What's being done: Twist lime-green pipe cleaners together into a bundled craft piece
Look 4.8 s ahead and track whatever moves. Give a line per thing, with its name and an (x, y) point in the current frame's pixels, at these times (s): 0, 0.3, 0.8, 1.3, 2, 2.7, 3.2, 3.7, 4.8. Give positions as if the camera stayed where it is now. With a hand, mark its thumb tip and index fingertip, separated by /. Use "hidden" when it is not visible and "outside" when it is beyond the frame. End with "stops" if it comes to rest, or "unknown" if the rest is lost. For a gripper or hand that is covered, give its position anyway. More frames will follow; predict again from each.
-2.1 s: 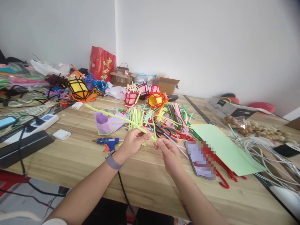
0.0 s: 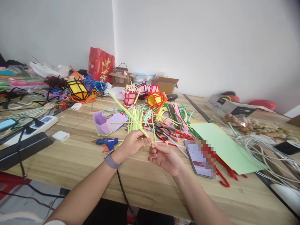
lime-green pipe cleaner pair: (131, 117) (130, 112) (135, 116) (139, 119) (131, 121) (130, 115) hidden hidden hidden
lime-green pipe cleaner pair: hidden hidden hidden hidden hidden hidden hidden (153, 114) (149, 125)
left hand: (153, 139)/(152, 143) (150, 136)/(149, 139) (153, 140)/(150, 143) (148, 133)/(148, 134) (137, 123)/(136, 123) (140, 123)/(139, 125) (122, 120)/(122, 116) (133, 129)/(132, 134) (150, 135)/(151, 136)
right hand: (153, 143)/(154, 148) (154, 141)/(153, 145) (151, 146)/(153, 151) (148, 147)/(149, 151) (155, 128)/(155, 130) (135, 128)/(135, 131) (135, 119)/(134, 120) (151, 116)/(148, 121) (145, 122)/(146, 121)

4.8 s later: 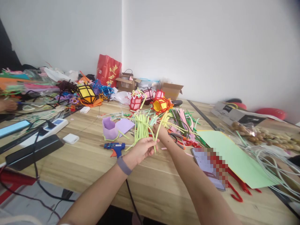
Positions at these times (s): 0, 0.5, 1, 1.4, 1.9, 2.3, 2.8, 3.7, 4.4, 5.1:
lime-green pipe cleaner pair: (157, 131) (159, 117) (166, 124) (164, 125) (158, 125) (157, 127) (135, 123) (142, 117) (146, 122) (141, 122)
left hand: (158, 141)/(159, 143) (158, 137)/(159, 140) (166, 146)/(164, 153) (167, 148)/(165, 155) (165, 151)/(160, 153) (165, 154)/(161, 156) (157, 139)/(154, 144) (156, 141)/(155, 142) (158, 143)/(157, 146) (160, 143)/(157, 145)
right hand: (151, 128)/(152, 127) (139, 125)/(143, 128) (161, 139)/(157, 142) (162, 139)/(158, 142) (158, 142)/(157, 146) (157, 143)/(157, 149) (153, 149)/(153, 142) (155, 144)/(152, 149) (157, 144)/(156, 150) (157, 145)/(158, 152)

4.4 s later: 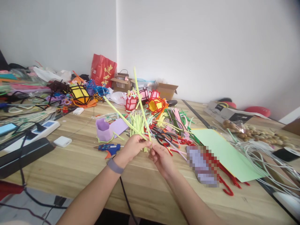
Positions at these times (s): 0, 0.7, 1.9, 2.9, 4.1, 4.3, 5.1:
lime-green pipe cleaner pair: (141, 122) (136, 122) (131, 128) (150, 127) (158, 117) (163, 121) (186, 157)
left hand: (153, 143)/(151, 145) (154, 143)/(152, 145) (157, 146)/(152, 147) (155, 142)/(151, 146) (152, 146)/(149, 150) stops
right hand: (152, 143)/(151, 150) (152, 145)/(153, 151) (156, 152)/(157, 156) (153, 145)/(152, 152) (150, 147)/(152, 146) (150, 147)/(151, 149) (153, 148)/(151, 148)

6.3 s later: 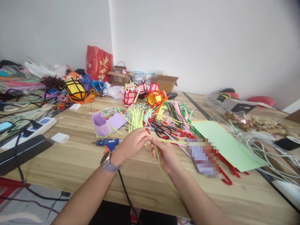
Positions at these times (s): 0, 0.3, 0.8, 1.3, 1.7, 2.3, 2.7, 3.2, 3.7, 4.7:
lime-green pipe cleaner pair: (165, 150) (181, 148) (169, 167) (186, 142) (182, 140) (177, 164) (166, 151) (186, 154) (173, 145) (161, 138)
left hand: (151, 137)/(148, 144) (151, 138)/(149, 144) (149, 140)/(151, 143) (150, 136)/(152, 136) (149, 134)/(148, 137) (149, 142)/(150, 144) (152, 139)/(153, 142) (151, 138)/(148, 142) (151, 136)/(152, 140) (152, 138)/(153, 138)
right hand: (152, 138)/(151, 144) (151, 142)/(150, 143) (153, 144)/(150, 143) (156, 137)/(157, 143) (157, 137)/(158, 143) (153, 144)/(152, 146) (154, 139)/(154, 147) (154, 143)/(153, 137) (156, 136)/(156, 144) (156, 137)/(155, 147)

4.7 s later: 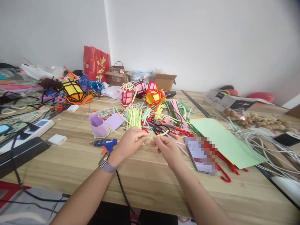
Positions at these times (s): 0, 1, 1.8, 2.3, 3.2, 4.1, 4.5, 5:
lime-green pipe cleaner pair: (158, 137) (182, 158) (182, 138) (178, 139) (164, 159) (176, 139) (163, 143) (171, 137)
left hand: (149, 137)/(150, 137) (149, 142)/(147, 150) (149, 141)/(149, 146) (148, 140)/(150, 144) (147, 140)/(149, 141) (148, 140)/(150, 145) (147, 139)/(148, 141) (145, 140)/(146, 143)
right hand: (153, 136)/(152, 146) (151, 140)/(150, 136) (150, 141)/(152, 146) (150, 141)/(152, 145) (151, 137)/(154, 146) (151, 140)/(153, 144) (153, 137)/(156, 146) (150, 140)/(152, 146)

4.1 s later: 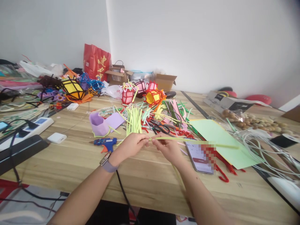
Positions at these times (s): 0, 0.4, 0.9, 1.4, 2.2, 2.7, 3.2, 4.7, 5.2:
lime-green pipe cleaner pair: (176, 139) (163, 142) (171, 137) (177, 143) (172, 136) (175, 145) (172, 138) (168, 135) (172, 142)

